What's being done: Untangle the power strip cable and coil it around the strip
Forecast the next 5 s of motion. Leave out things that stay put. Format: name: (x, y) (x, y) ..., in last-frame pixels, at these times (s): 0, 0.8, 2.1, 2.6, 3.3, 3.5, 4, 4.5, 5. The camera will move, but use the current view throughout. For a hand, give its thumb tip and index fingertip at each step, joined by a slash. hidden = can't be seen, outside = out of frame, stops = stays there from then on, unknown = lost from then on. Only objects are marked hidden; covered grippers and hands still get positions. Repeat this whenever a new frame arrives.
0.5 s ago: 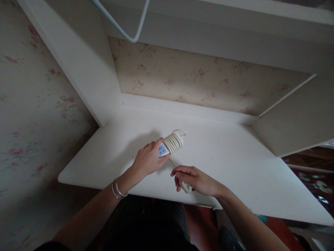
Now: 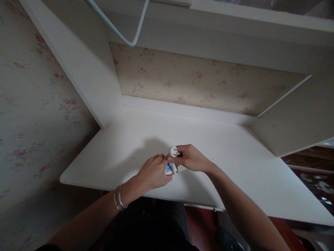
white power strip with blue sockets and coiled cable: (174, 168) (184, 188) (176, 158) (180, 155) (175, 151) (175, 150) (173, 149) (168, 142) (168, 142)
left hand: (168, 170)/(170, 163) (177, 199)/(179, 177) (178, 164)/(174, 155) (177, 156)/(175, 150) (168, 144)/(170, 144) (168, 144)/(170, 146) (166, 143)/(166, 146) (161, 138)/(162, 140) (161, 138)/(161, 140)
right hand: (169, 160)/(174, 163) (182, 170)/(178, 163) (176, 171)/(172, 157) (182, 150)/(173, 150) (180, 144)/(171, 144) (180, 143)/(169, 143) (180, 140)/(167, 143) (171, 144)/(169, 141) (170, 146)/(170, 139)

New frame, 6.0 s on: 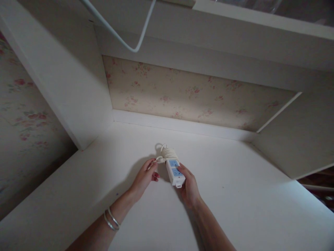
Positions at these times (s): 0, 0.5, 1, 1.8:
white power strip with blue sockets and coiled cable: (173, 165) (213, 158) (226, 160) (229, 160)
left hand: (159, 162)/(158, 160) (160, 166)/(159, 166) (160, 166)/(160, 168) (161, 167)/(162, 171)
right hand: (178, 167)/(174, 162) (216, 160)/(214, 159) (234, 164)/(236, 166) (229, 165)/(236, 164)

